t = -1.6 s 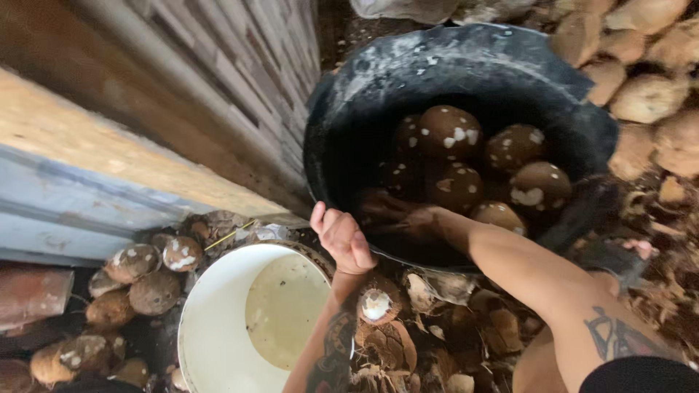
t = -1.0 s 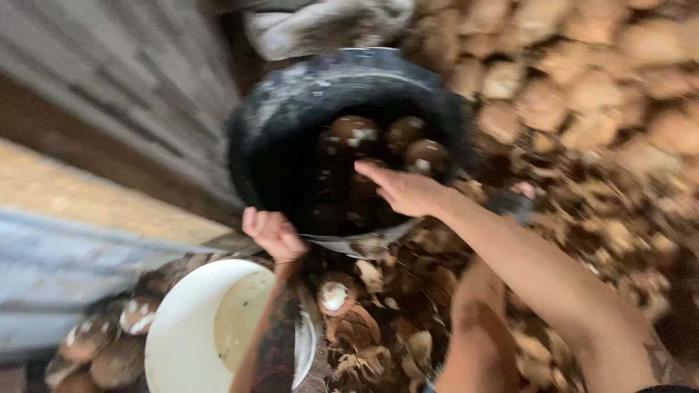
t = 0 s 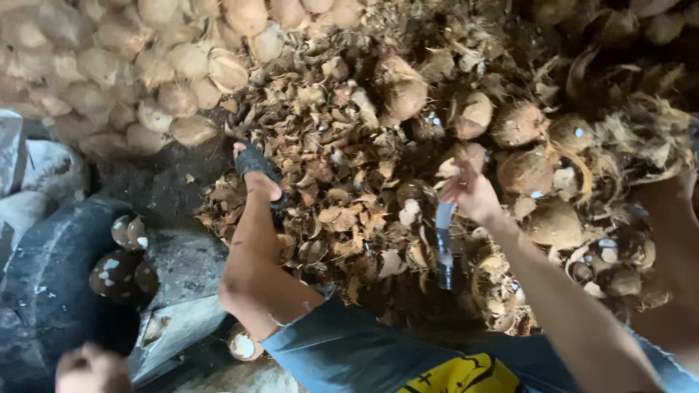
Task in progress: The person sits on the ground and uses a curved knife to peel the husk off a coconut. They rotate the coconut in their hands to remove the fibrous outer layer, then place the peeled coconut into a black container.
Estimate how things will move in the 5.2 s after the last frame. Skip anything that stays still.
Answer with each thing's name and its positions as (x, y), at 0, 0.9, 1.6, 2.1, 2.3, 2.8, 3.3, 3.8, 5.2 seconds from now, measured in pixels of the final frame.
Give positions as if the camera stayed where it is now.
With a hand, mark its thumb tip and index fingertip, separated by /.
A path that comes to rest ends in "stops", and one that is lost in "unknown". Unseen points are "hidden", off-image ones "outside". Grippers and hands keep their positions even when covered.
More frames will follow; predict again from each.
brown coconut: (403, 95) (403, 95) (397, 113) (348, 203) (357, 227) (375, 261) (370, 252) (369, 241) (369, 232)
curved knife: (444, 242) (443, 229) (440, 239) (465, 220) (469, 211) (418, 273) (424, 272) (452, 219) (455, 230)
left hand: (81, 325)/(89, 334) (411, 115)/(389, 119) (404, 120)/(391, 117) (310, 192)/(340, 189) (335, 208)/(346, 205) (380, 222)/(367, 220) (367, 221)/(353, 232) (331, 212)/(349, 210) (344, 234)/(375, 226)
right hand: (452, 189)/(449, 171) (426, 267)/(449, 255) (422, 276)/(444, 261) (450, 252)/(452, 250) (454, 247)/(451, 261) (420, 297)/(431, 324) (422, 292)/(431, 315) (441, 244)/(460, 234) (614, 87)/(582, 112)

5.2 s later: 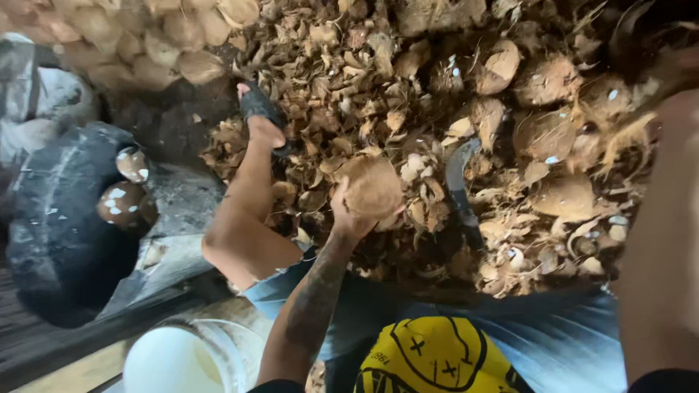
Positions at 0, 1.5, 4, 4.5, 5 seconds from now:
brown coconut: (370, 187) (378, 203) (387, 212) (381, 204) (369, 190)
curved knife: (459, 191) (459, 191) (459, 191) (454, 187) (442, 194)
left hand: (346, 187)/(378, 184) (376, 190)/(366, 169) (367, 193)/(391, 195) (365, 180)/(387, 176) (344, 173)/(369, 172)
right hand: (651, 53)/(611, 81) (379, 204)/(385, 200) (651, 149)/(675, 124) (443, 245)/(464, 225) (435, 249)/(435, 262)

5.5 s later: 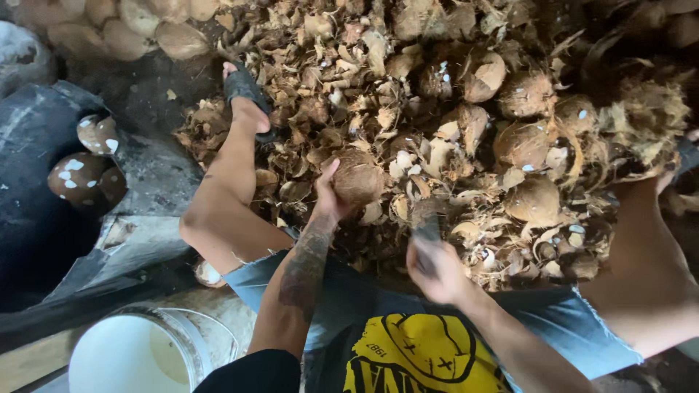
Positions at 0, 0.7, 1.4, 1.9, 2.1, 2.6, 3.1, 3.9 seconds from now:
curved knife: (425, 229) (398, 221) (409, 243) (427, 192) (531, 307) (394, 234) (417, 206) (468, 251)
left hand: (342, 162)/(356, 162) (354, 166)/(357, 169) (344, 164)/(356, 163) (332, 163)/(352, 162) (333, 168)/(352, 168) (324, 168)/(342, 164) (334, 166)/(349, 166) (337, 170)/(348, 166)
right hand: (405, 275)/(407, 274) (411, 280)/(416, 290) (402, 280)/(406, 280) (418, 268)/(420, 267) (413, 280)/(423, 288) (393, 309)/(405, 317) (418, 274)/(427, 288) (410, 274)/(416, 281)

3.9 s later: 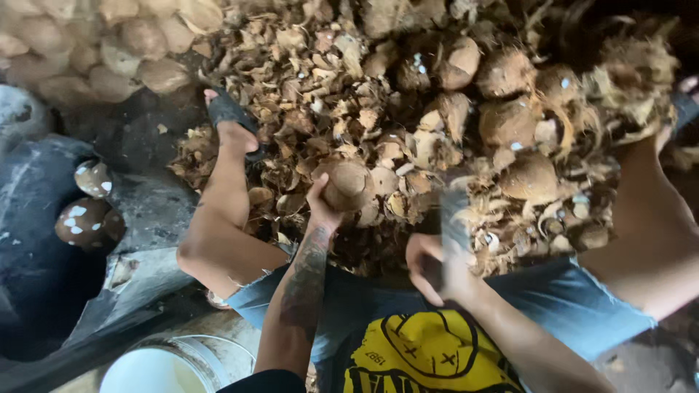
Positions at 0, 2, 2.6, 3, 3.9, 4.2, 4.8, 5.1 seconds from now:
curved knife: (453, 240) (396, 213) (420, 230) (424, 228) (404, 207) (427, 280) (377, 212) (438, 230)
left hand: (325, 174)/(337, 168) (317, 169)/(338, 161) (317, 167)/(340, 161) (320, 168)/(341, 165) (331, 179)/(347, 180) (334, 180)/(349, 180) (329, 176)/(338, 169) (330, 176)/(341, 178)
right hand: (407, 268)/(414, 275) (410, 261)/(419, 275) (411, 263)/(422, 279) (408, 262)/(415, 269) (427, 271)/(427, 254) (418, 290)/(418, 270) (393, 263)/(401, 263) (406, 271)/(411, 286)

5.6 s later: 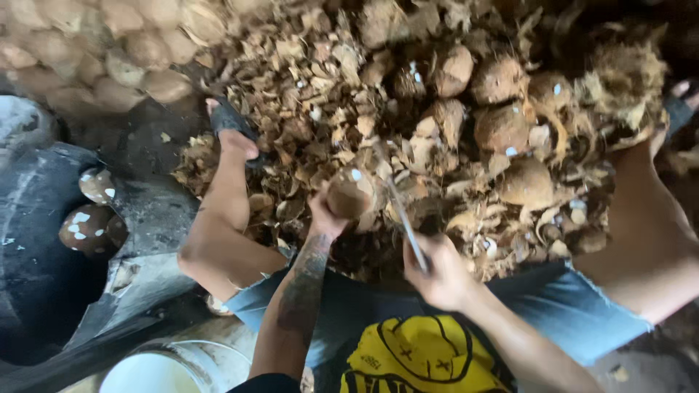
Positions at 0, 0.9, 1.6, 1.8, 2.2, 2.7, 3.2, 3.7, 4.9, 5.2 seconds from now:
curved knife: (403, 218) (380, 219) (395, 215) (446, 240) (406, 210) (386, 214) (393, 218) (402, 223) (456, 204) (389, 223)
left hand: (324, 181)/(344, 183) (316, 181)/(336, 175) (317, 179)/(339, 174) (327, 178)/(346, 184) (316, 176)/(339, 175) (317, 180)/(342, 179) (311, 182)/(339, 177) (315, 179)/(341, 174) stops
right hand: (405, 270)/(410, 275) (411, 248)/(406, 273) (403, 263)/(411, 274) (408, 268)/(408, 278) (414, 261)/(420, 268) (410, 274)/(415, 271) (416, 276)/(420, 273) (414, 267)/(417, 267) (426, 254)/(426, 253) (407, 271)/(410, 273)

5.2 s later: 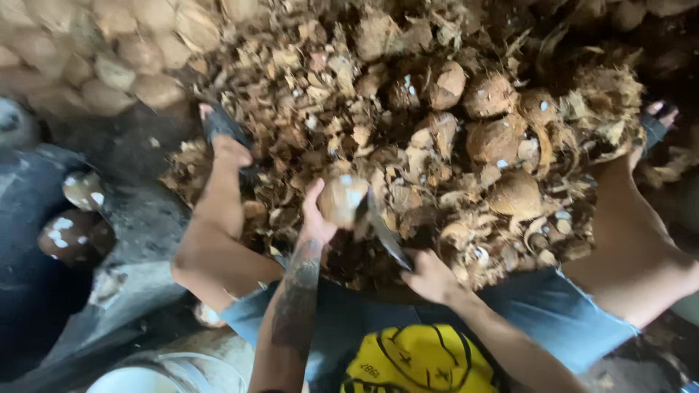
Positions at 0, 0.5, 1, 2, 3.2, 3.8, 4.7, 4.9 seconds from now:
curved knife: (384, 231) (389, 231) (370, 237) (390, 252) (373, 227) (403, 254) (451, 334) (391, 232)
left hand: (321, 180)/(335, 178) (303, 185)/(325, 180) (308, 190)/(326, 187) (317, 187)/(324, 185) (329, 184)/(337, 182) (319, 185)/(326, 177) (323, 185)/(340, 189) (326, 185)/(341, 188)

